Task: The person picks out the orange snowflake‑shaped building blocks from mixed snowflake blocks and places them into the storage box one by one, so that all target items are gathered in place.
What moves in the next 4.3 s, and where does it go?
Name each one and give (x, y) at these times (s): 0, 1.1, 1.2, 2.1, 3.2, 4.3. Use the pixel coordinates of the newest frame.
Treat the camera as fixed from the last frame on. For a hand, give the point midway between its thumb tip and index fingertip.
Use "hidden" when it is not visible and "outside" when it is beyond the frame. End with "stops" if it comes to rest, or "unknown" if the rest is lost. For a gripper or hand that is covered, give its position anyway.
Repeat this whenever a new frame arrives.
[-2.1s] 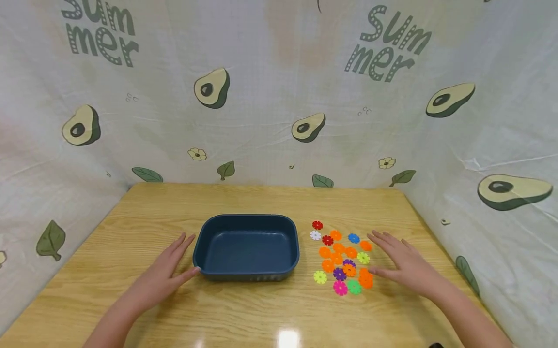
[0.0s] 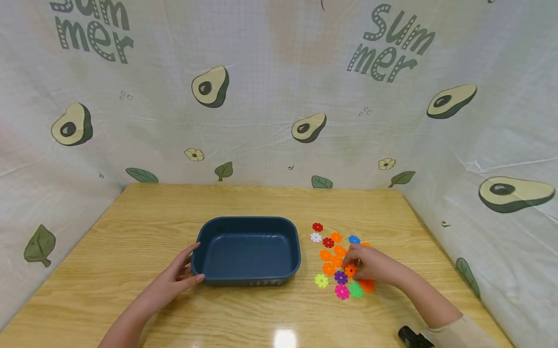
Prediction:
orange snowflake block: (350, 271) (345, 262) (342, 261) (305, 239) (251, 237) (225, 241)
right hand: (351, 280) (349, 267) (348, 265) (308, 244) (252, 239) (224, 244)

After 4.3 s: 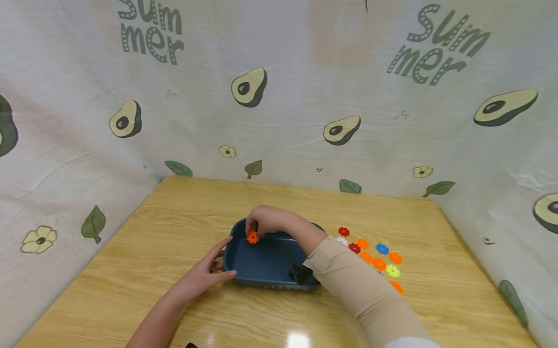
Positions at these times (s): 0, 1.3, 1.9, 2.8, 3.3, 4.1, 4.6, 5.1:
right hand: (252, 239) (249, 242) (249, 246) (248, 250) (248, 249) (255, 246) (278, 249) (309, 252)

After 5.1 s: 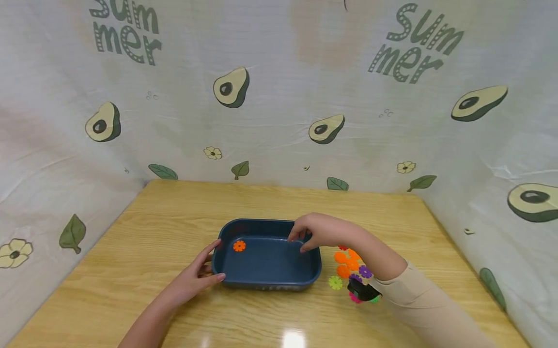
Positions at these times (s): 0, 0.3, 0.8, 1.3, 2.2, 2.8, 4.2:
orange snowflake block: (344, 272) (344, 272) (344, 272) (344, 272) (343, 271) (344, 270) (333, 240)
right hand: (296, 252) (317, 257) (337, 264) (344, 275) (345, 277) (347, 276) (335, 247)

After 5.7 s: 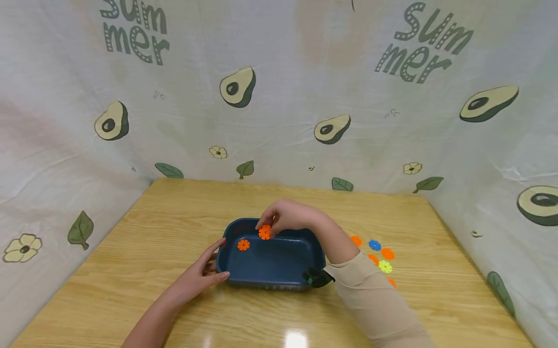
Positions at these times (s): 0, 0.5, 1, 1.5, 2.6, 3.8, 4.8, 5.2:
orange snowflake block: (265, 232) (251, 236) (244, 238) (240, 248) (238, 258) stops
right hand: (264, 235) (252, 237) (244, 239) (239, 247) (238, 258) (236, 255) (281, 249) (302, 249)

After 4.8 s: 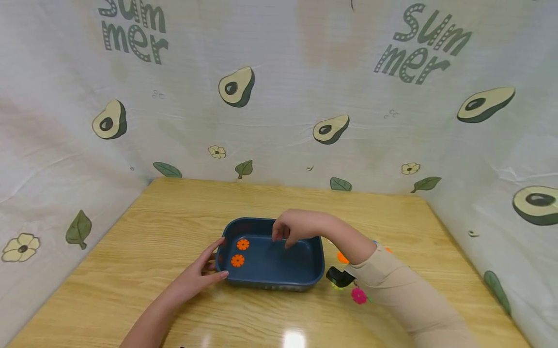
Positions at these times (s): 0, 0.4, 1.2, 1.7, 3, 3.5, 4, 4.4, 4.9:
orange snowflake block: (343, 258) (343, 258) (343, 258) (343, 258) (344, 256) (343, 256) (342, 255) (339, 247) (328, 237)
right hand: (280, 249) (300, 249) (337, 253) (343, 260) (346, 261) (345, 262) (345, 260) (343, 251) (329, 240)

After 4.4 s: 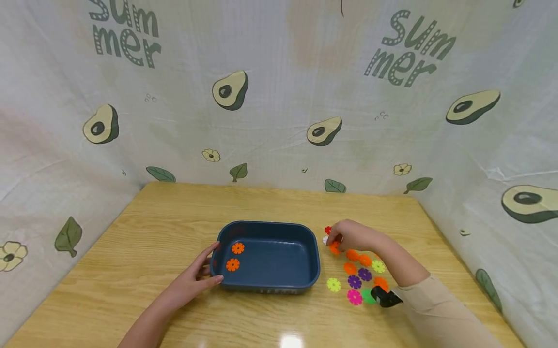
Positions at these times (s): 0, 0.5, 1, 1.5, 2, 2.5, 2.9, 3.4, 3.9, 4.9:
orange snowflake block: (334, 247) (323, 237) (299, 235) (281, 236) (270, 237) (261, 240) (255, 245) (252, 247) stops
right hand: (338, 251) (324, 241) (298, 241) (283, 239) (272, 239) (262, 242) (255, 248) (252, 250) (251, 253) (252, 255)

